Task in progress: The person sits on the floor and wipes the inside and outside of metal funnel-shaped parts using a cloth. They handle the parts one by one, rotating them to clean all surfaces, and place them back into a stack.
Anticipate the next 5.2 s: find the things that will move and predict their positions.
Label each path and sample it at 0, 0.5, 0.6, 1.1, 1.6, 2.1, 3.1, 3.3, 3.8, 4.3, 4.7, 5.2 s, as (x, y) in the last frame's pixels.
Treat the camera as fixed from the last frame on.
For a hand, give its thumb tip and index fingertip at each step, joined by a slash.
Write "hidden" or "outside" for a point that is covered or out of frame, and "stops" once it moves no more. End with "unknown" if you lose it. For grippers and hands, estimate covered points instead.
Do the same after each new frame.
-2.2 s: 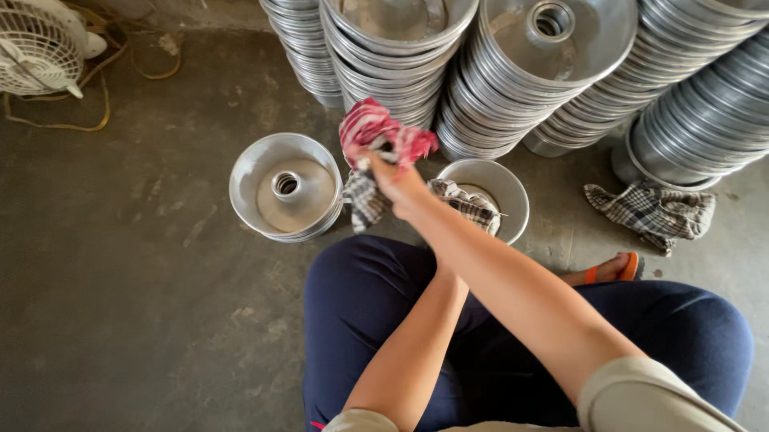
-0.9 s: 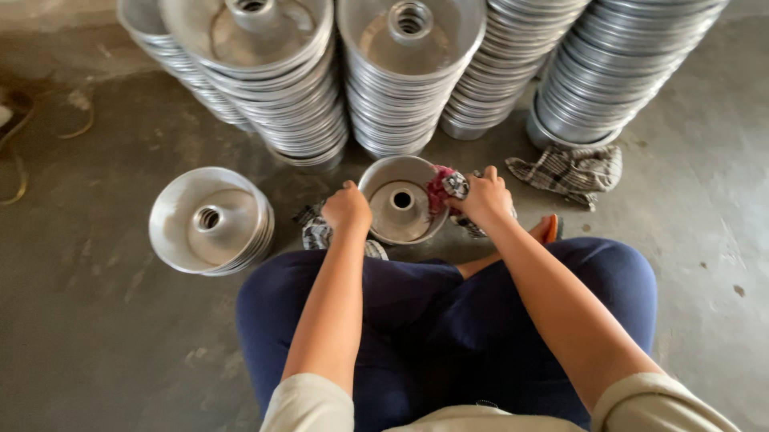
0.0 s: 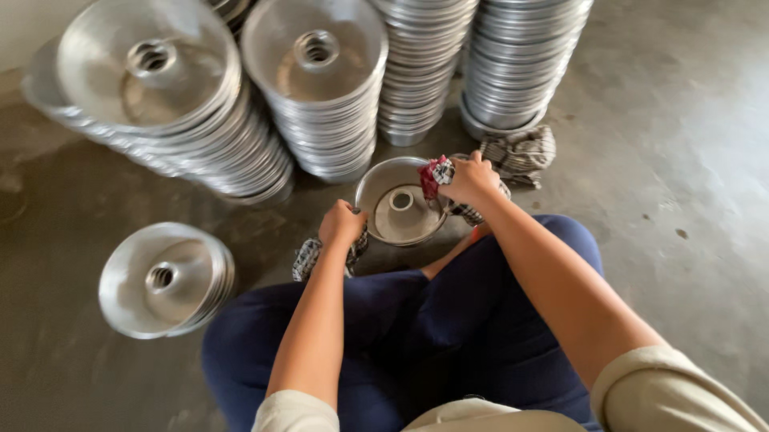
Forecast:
red and checked cloth bunch: (440, 176) (524, 159) (536, 162) (569, 166) (566, 167) (567, 167) (566, 167) (566, 168) (556, 166) (476, 176) (413, 210) (409, 216)
black and white checked cloth: (312, 256) (379, 228) (414, 231) (415, 196) (415, 195) (414, 195) (413, 195) (412, 197) (426, 224) (381, 252) (313, 269) (299, 275)
metal tube pan: (401, 202) (474, 174) (481, 170) (515, 164) (513, 163) (514, 163) (512, 165) (510, 166) (498, 170) (431, 200) (379, 230) (377, 236)
left hand: (368, 213)/(349, 208) (430, 176)/(414, 173) (437, 169)/(422, 164) (465, 154)/(452, 146) (466, 153)/(454, 145) (465, 154)/(453, 146) (465, 155)/(452, 147) (464, 156)/(451, 148) (449, 164)/(437, 157) (388, 207)/(370, 204) (339, 237)/(324, 235) (325, 236)/(328, 241)
right hand: (440, 191)/(449, 161) (519, 180)/(543, 149) (529, 180)/(553, 151) (561, 175)/(578, 162) (562, 176)/(578, 165) (560, 179)/(585, 163) (559, 179)/(583, 165) (558, 179)/(583, 165) (549, 176)/(566, 162) (477, 185)/(493, 168) (419, 219)/(424, 190) (416, 221)/(420, 203)

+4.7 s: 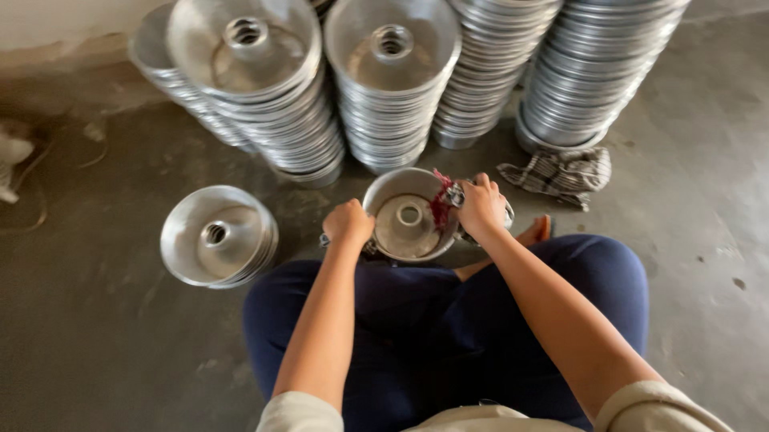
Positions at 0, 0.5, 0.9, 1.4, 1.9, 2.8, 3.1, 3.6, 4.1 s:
red and checked cloth bunch: (447, 199) (446, 203) (458, 202) (506, 200) (511, 194) stops
black and white checked cloth: (342, 242) (330, 246) (329, 248) (314, 236) (323, 241) stops
metal tube pan: (411, 215) (407, 222) (405, 221) (407, 213) (407, 223) (411, 202) (414, 201) (410, 201) (407, 196)
metal tube pan: hidden hidden hidden hidden hidden (404, 206) (406, 207) (400, 207) (397, 239)
left hand: (371, 216)/(357, 213) (357, 214)/(359, 220) (357, 213)/(354, 208) (337, 199)/(335, 194) (375, 202)/(358, 199) (373, 197)/(366, 183) (374, 198)/(365, 182) (366, 202)/(360, 181) (367, 206)/(357, 191)
right hand: (450, 210)/(459, 184) (447, 213)/(453, 197) (458, 203)/(474, 185) (473, 187)/(470, 175) (431, 202)/(450, 196) (452, 198)/(464, 193) (454, 204)/(461, 195) (452, 206)/(459, 185) (443, 200)/(450, 179)

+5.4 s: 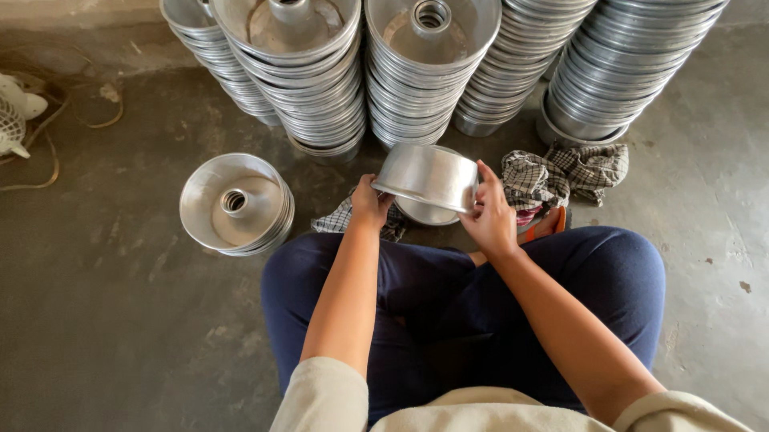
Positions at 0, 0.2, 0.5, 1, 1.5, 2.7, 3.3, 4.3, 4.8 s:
red and checked cloth bunch: (533, 186) (533, 186) (533, 186) (533, 186) (533, 186) (453, 180) (483, 222) (466, 221) (441, 229)
black and white checked cloth: (340, 220) (340, 220) (365, 224) (379, 184) (387, 199) (399, 209) (425, 198) (419, 209) (411, 206)
metal tube pan: (428, 179) (433, 185) (436, 185) (448, 163) (440, 160) (440, 183) (453, 184) (443, 176) (442, 172)
left hand: (370, 176)/(379, 177) (372, 180)/(372, 180) (356, 206)/(346, 202) (353, 160)/(375, 153) (363, 166)/(393, 156) (380, 171)/(408, 168) (429, 190)/(412, 147) (410, 197)/(402, 172) (402, 193)/(408, 192)
right hand: (465, 210)/(482, 178) (471, 213)/(487, 172) (476, 205)/(495, 170) (475, 197)/(484, 177) (472, 193)/(470, 181) (488, 161)/(477, 150) (471, 185)/(454, 195) (446, 188)/(442, 185) (433, 216)/(426, 193)

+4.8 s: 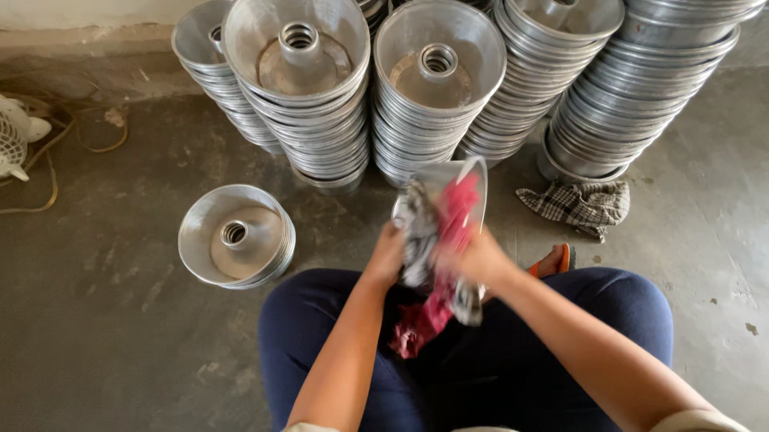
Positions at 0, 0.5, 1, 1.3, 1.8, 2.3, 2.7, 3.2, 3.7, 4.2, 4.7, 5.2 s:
red and checked cloth bunch: (447, 258) (451, 266) (493, 253) (562, 157) (531, 212) (514, 126) (481, 212) (495, 220) (456, 177) (531, 176) (479, 244) (466, 225)
black and white checked cloth: (417, 234) (401, 253) (409, 244) (378, 225) (406, 246) (414, 250) (395, 248) (408, 247) (432, 247) (387, 263) (417, 254) (400, 255)
metal tube pan: (451, 204) (442, 199) (453, 211) (496, 235) (439, 182) (446, 202) (424, 201) (441, 207) (440, 205) (443, 196) (442, 198) (426, 191)
left hand: (408, 222)/(414, 220) (413, 220)/(425, 213) (381, 205)/(396, 198) (382, 201)/(396, 192) (423, 229)/(432, 220) (426, 247)/(430, 240) (406, 232)/(417, 227) (400, 230)/(419, 228) (450, 254)/(453, 247) (407, 231)/(422, 223) (400, 236)/(425, 226) (414, 239)/(423, 227)
right hand: (441, 249)/(434, 225) (447, 252)/(447, 244) (487, 261)/(490, 243) (548, 179)/(537, 172) (489, 215)/(491, 207) (489, 160)/(506, 138) (469, 235)/(472, 213) (533, 186)/(490, 183) (469, 201)/(467, 181) (524, 206)/(498, 195) (466, 214)/(479, 205) (447, 239)/(455, 230)

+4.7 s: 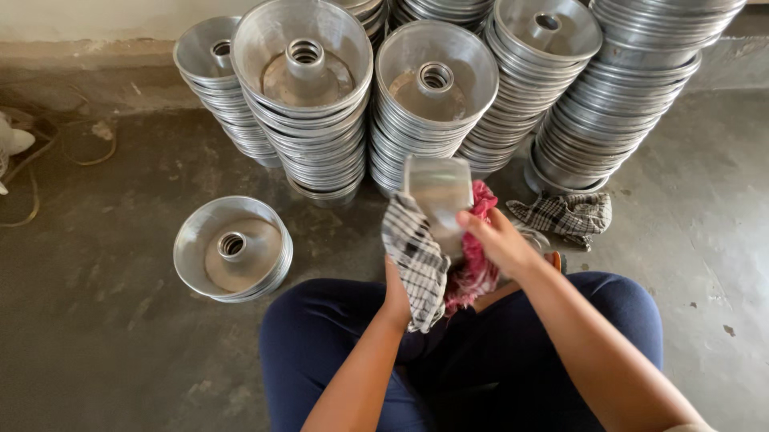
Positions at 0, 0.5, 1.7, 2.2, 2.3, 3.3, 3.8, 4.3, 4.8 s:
red and checked cloth bunch: (477, 246) (469, 225) (459, 285) (319, 221) (322, 229) (419, 195) (549, 218) (497, 142) (508, 165)
black and white checked cloth: (416, 258) (399, 259) (365, 271) (390, 299) (377, 301) (363, 266) (370, 258) stops
metal tube pan: (437, 204) (423, 197) (421, 196) (238, 207) (237, 214) (228, 240) stops
metal tube pan: (437, 76) (437, 76) (437, 76) (437, 76) (437, 76) (437, 76) (437, 76) (437, 70) (470, 71)
left hand: (399, 240)/(423, 231) (414, 242)/(422, 231) (385, 230)/(396, 221) (388, 229)/(402, 219) (382, 233)/(396, 221) (369, 220)/(386, 209) (359, 223)/(378, 212) stops
right hand: (463, 218)/(474, 210) (449, 240)/(456, 231) (477, 225)/(456, 221) (297, 259)/(287, 238) (282, 259)/(264, 248) (461, 149)/(445, 141) (543, 151)/(548, 144) (483, 88)/(508, 84) (527, 84)/(547, 67)

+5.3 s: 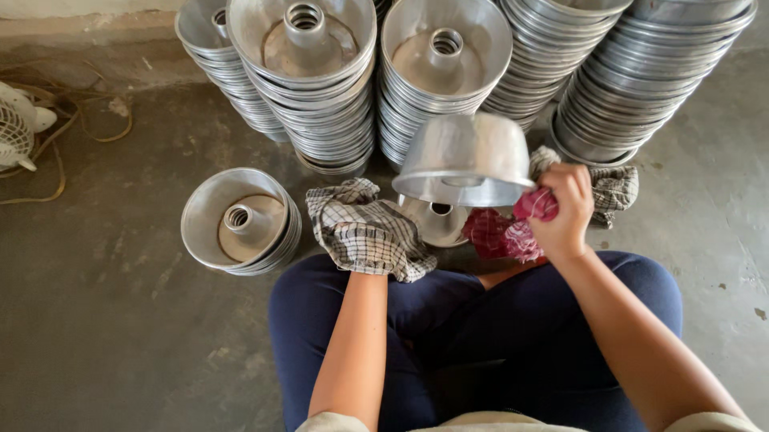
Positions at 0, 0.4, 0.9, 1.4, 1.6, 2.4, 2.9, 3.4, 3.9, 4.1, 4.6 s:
red and checked cloth bunch: (511, 222) (511, 228) (519, 242) (548, 212) (467, 205) (461, 259) (459, 255) (457, 274) (447, 279) (464, 244) (468, 247)
black and white checked cloth: (367, 233) (358, 226) (390, 217) (404, 255) (411, 262) (363, 195) (395, 203) (377, 196) (379, 195) (403, 200) (405, 203)
metal tube pan: (464, 160) (456, 185) (487, 160) (443, 192) (452, 209) (425, 194) (441, 193) (431, 199) (438, 207) (438, 187) (443, 191)
left hand: (350, 203)/(377, 191) (344, 203)/(373, 190) (336, 193)/(368, 175) (377, 191)/(400, 185) (397, 198)/(419, 197) (395, 218)/(383, 183) (422, 218)/(413, 195) (404, 209)/(406, 193) (397, 206)/(405, 195) (432, 219)/(422, 193) (432, 218)/(429, 200)
right hand: (530, 185)/(546, 182) (515, 216)/(525, 202) (526, 194)/(535, 191) (559, 160)/(570, 155) (484, 214)/(471, 192) (449, 211)/(462, 224) (437, 180)/(425, 192) (428, 246)/(426, 237) (424, 275)/(426, 250) (445, 201)/(441, 200) (447, 203)/(442, 197)

